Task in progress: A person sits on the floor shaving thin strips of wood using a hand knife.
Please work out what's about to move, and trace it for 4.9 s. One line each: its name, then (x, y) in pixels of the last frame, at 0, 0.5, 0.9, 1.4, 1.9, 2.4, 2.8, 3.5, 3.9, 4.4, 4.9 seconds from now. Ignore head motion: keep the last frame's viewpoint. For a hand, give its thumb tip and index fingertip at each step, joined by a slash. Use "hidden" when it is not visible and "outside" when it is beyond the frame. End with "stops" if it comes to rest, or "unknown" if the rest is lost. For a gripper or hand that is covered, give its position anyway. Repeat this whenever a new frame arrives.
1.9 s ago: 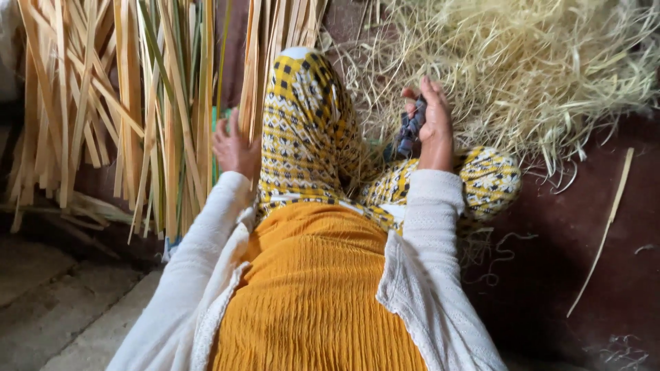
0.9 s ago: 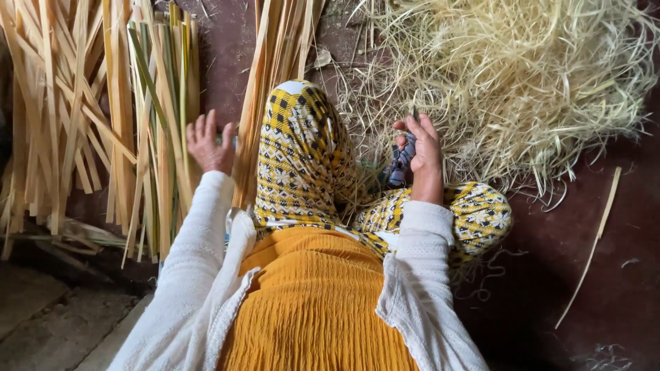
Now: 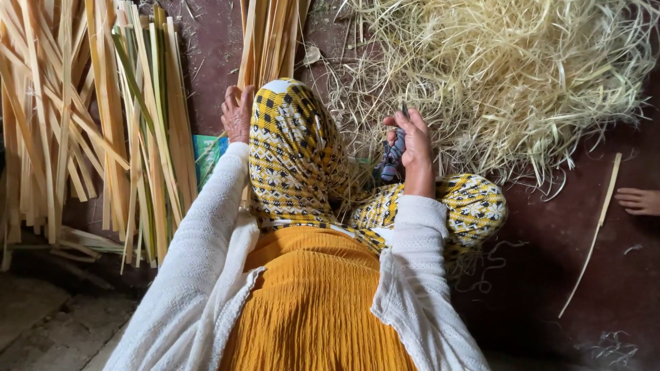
knife with cloth-wrapped handle: (395, 148) (394, 152) (392, 153) (392, 150) (394, 148) (398, 164) (411, 192) (406, 194) (396, 199) stops
thin pale bamboo strip: hidden (246, 76) (246, 78) (248, 72) (250, 75) (299, 102) (390, 158) (406, 152) (416, 147) (419, 149) (415, 153)
left hand: (254, 109)/(254, 84) (258, 95)/(257, 81) (264, 101)/(266, 83) (264, 107)/(265, 87) (255, 95)/(257, 83) (278, 137)/(278, 139) (330, 199)/(330, 194) (371, 173)/(380, 178) (380, 176)/(386, 169) (394, 183)/(399, 167) (401, 179)/(402, 168)
right hand: (397, 110)/(402, 111) (396, 113)/(400, 112) (396, 112)/(400, 110) (396, 110)/(399, 109) (403, 109)/(406, 108) (395, 131)/(391, 123) (417, 160)/(412, 145) (409, 169)/(402, 162) (399, 172)/(394, 154) (389, 178)/(392, 161) (393, 176)/(387, 162)

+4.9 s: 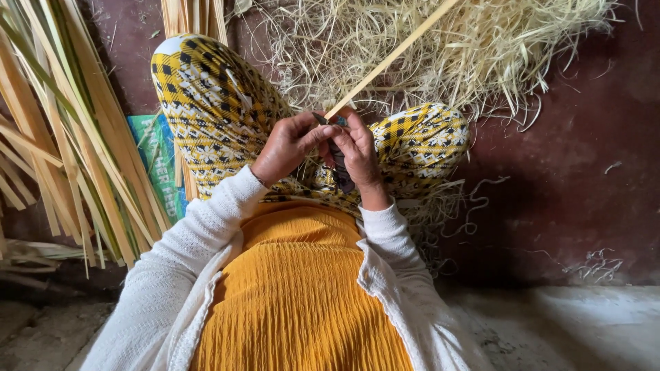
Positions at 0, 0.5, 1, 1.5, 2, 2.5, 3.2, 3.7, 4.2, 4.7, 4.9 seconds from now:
knife with cloth-wrapped handle: (338, 157) (337, 154) (387, 116) (360, 151) (334, 156) (340, 153) (399, 105) (342, 147) (336, 145) (342, 143) (358, 134)
thin pale bamboo strip: (349, 97) (344, 101) (305, 140) (321, 106) (328, 103) (321, 110) (293, 136) (316, 102) (317, 98) (319, 102) (312, 116)
left hand: (336, 129)/(339, 117) (343, 132)/(340, 126) (311, 155)/(307, 144) (311, 123)/(316, 124) (320, 131)/(326, 129) (330, 125)/(318, 140) (300, 137)/(287, 162) (321, 124)/(314, 125) (324, 115)/(316, 120) (328, 115)/(312, 130) (319, 121)/(308, 140)
right hand: (332, 127)/(324, 112) (337, 125)/(326, 113) (400, 66)/(391, 72) (350, 113)/(345, 95) (321, 126)/(330, 101) (330, 123)/(331, 112) (398, 67)/(396, 53) (330, 113)/(334, 86) (325, 116)/(325, 108) (331, 113)/(328, 111) (351, 102)/(350, 100)

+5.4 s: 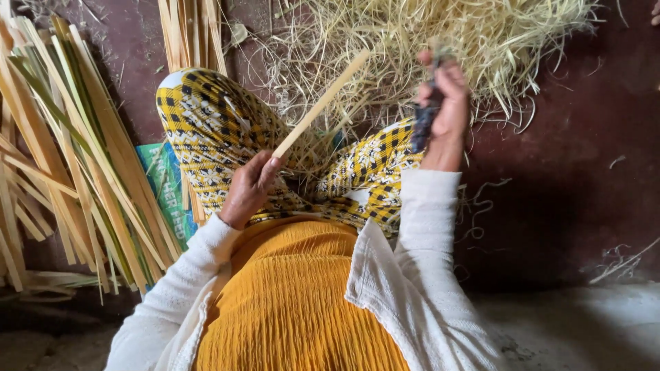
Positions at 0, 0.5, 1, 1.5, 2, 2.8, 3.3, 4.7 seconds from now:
knife with cloth-wrapped handle: (429, 106) (333, 167) (362, 145) (449, 109) (346, 161) (337, 164) (396, 127) (425, 114)
thin pale bamboo strip: (275, 157) (298, 149) (291, 156) (276, 166) (317, 123) (317, 126) (296, 161) (287, 165)
left hand: (277, 162)/(286, 163) (304, 153)/(304, 149) (292, 161)/(294, 162) (281, 176)/(279, 168) (319, 147)/(318, 140) (323, 134)/(314, 154) (299, 161)/(291, 184) (288, 169)/(290, 169)
right hand: (439, 68)/(438, 57) (315, 145)/(313, 135) (347, 120)/(344, 109) (464, 75)/(468, 56) (338, 129)/(338, 110) (325, 137)/(324, 131) (394, 92)/(388, 78) (430, 79)/(434, 62)

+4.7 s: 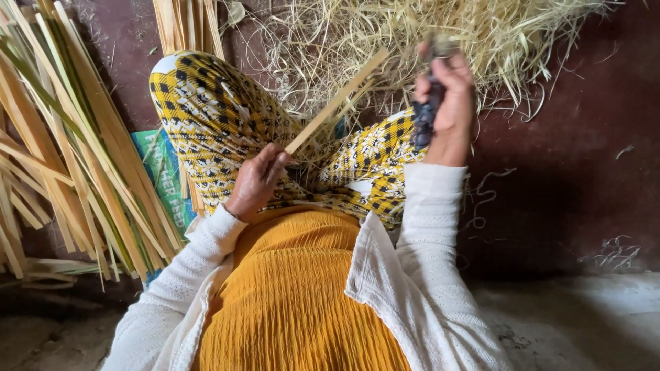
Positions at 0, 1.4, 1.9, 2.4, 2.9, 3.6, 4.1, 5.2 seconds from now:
knife with cloth-wrapped handle: (430, 99) (360, 135) (418, 106) (333, 165) (346, 152) (368, 129) (448, 92) (359, 127)
thin pale bamboo strip: (286, 154) (310, 126) (290, 160) (294, 142) (289, 155) (288, 165) (281, 174) (327, 92)
left hand: (287, 158)/(289, 158) (308, 129)/(312, 145) (291, 163)/(293, 175) (286, 135)/(295, 166) (284, 144)/(292, 174) (285, 151)/(293, 181) (275, 165)/(293, 185) (314, 112)/(315, 61)
right hand: (436, 61)/(440, 43) (351, 107)/(351, 97) (422, 66)/(421, 38) (310, 141)/(309, 121) (326, 129)/(326, 116) (354, 101)/(355, 89) (463, 57)/(469, 41) (349, 101)/(346, 79)

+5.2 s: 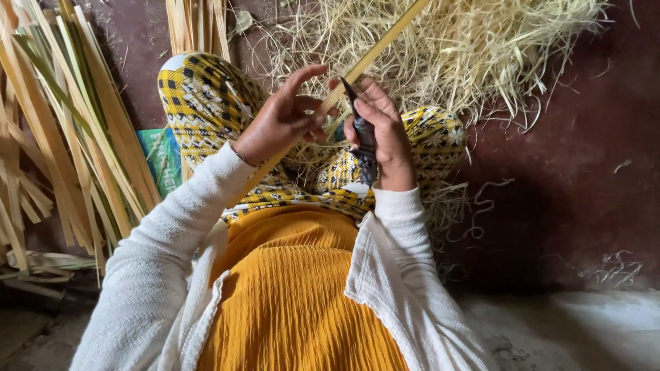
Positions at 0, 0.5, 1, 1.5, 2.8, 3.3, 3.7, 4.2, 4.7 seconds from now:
knife with cloth-wrapped handle: (364, 132) (338, 149) (334, 155) (335, 152) (420, 105) (327, 159) (329, 158) (329, 156) (354, 140)
thin pale bamboo strip: (335, 97) (330, 94) (326, 96) (324, 101) (291, 114) (321, 105) (324, 107) (324, 108) (324, 115)
left hand: (322, 116)/(326, 67) (323, 138)/(322, 138) (318, 129)/(311, 140) (326, 122)/(316, 142) (281, 153)/(286, 153) (308, 133)/(313, 128) (309, 127)/(309, 142) (307, 130)/(306, 131) (297, 142)/(289, 164)
right hand: (356, 107)/(354, 85) (330, 122)/(326, 101) (324, 127)/(325, 111) (326, 128)/(323, 118) (423, 68)/(425, 40) (316, 134)/(318, 116) (317, 133)/(318, 122) (312, 129)/(311, 116) (344, 112)/(345, 104)

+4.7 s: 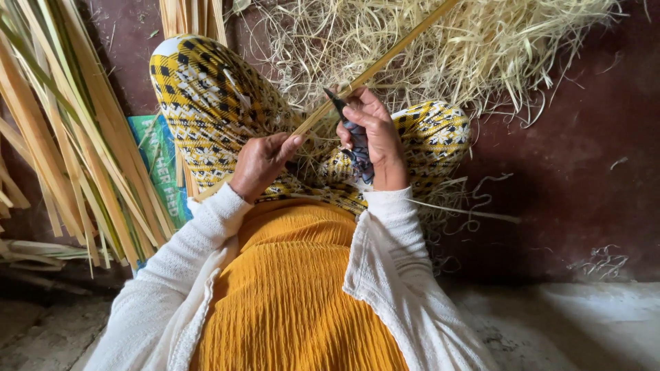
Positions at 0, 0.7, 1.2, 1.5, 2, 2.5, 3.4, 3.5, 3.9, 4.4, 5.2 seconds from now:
knife with cloth-wrapped handle: (355, 136) (402, 109) (417, 113) (333, 151) (356, 137) (392, 108) (387, 135) (367, 147) (327, 155) (325, 155) (339, 149)
thin pale bamboo strip: (325, 109) (309, 131) (298, 104) (324, 96) (328, 109) (319, 124) (302, 98) (316, 92) (318, 99) (324, 101) (326, 107)
left hand: (297, 137)/(288, 159) (272, 169)/(263, 188) (270, 145)/(282, 148) (302, 123)/(310, 126) (300, 138)/(308, 142) (284, 167)/(291, 172) (281, 123)/(292, 134) (287, 116)/(299, 122) (311, 125)/(314, 122) (307, 124)/(309, 131) (305, 131)/(285, 158)
right hand: (345, 107)/(347, 98) (402, 73)/(399, 56) (415, 76)/(421, 29) (317, 123)/(313, 108) (343, 111)/(345, 101) (385, 79)/(383, 60) (387, 96)/(387, 80) (361, 109)/(358, 85) (319, 126)/(316, 102) (313, 124)/(316, 107) (326, 117)/(324, 106)

